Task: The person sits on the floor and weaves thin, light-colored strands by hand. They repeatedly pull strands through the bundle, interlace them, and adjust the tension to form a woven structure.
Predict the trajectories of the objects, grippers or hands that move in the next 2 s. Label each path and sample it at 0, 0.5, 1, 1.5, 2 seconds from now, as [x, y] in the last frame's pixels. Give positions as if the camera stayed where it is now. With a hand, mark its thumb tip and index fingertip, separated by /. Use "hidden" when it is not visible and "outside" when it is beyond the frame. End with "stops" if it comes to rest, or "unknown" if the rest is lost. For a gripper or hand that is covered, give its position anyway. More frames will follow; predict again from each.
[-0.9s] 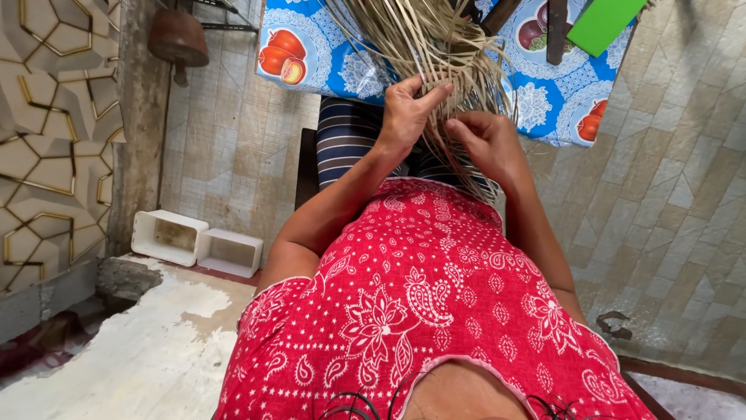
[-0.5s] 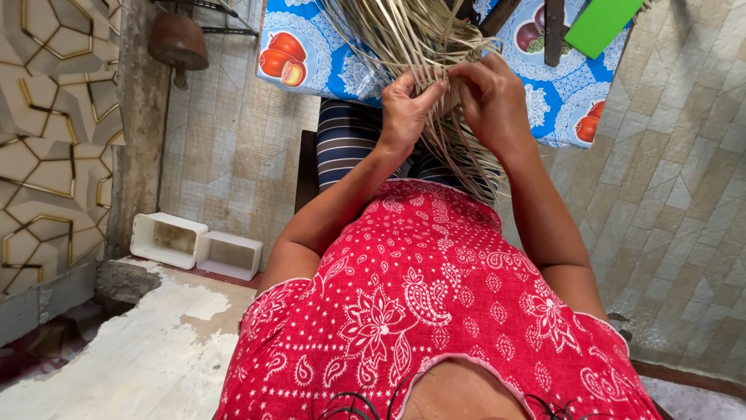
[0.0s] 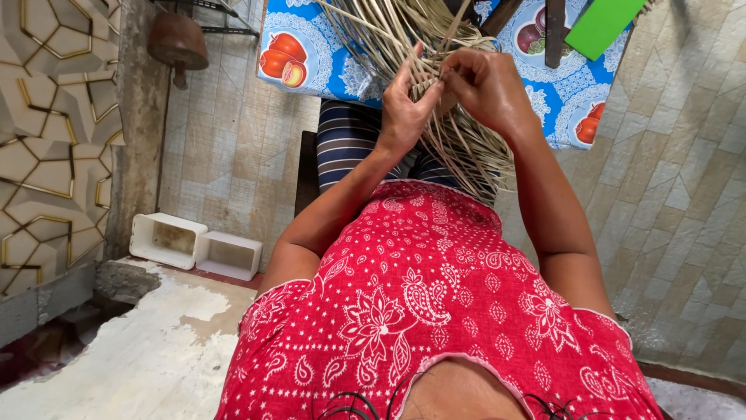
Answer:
bundle of partly woven straw strands: [438, 72] [438, 71] [446, 71] [449, 83] [438, 83]
left hand: [442, 85]/[415, 44] [447, 86]/[451, 72] [462, 61]/[455, 71] [417, 51]/[423, 47] [413, 139]/[415, 133]
right hand: [445, 74]/[439, 78] [437, 72]/[454, 85] [380, 121]/[383, 120] [359, 174]/[352, 157] [477, 93]/[470, 86]

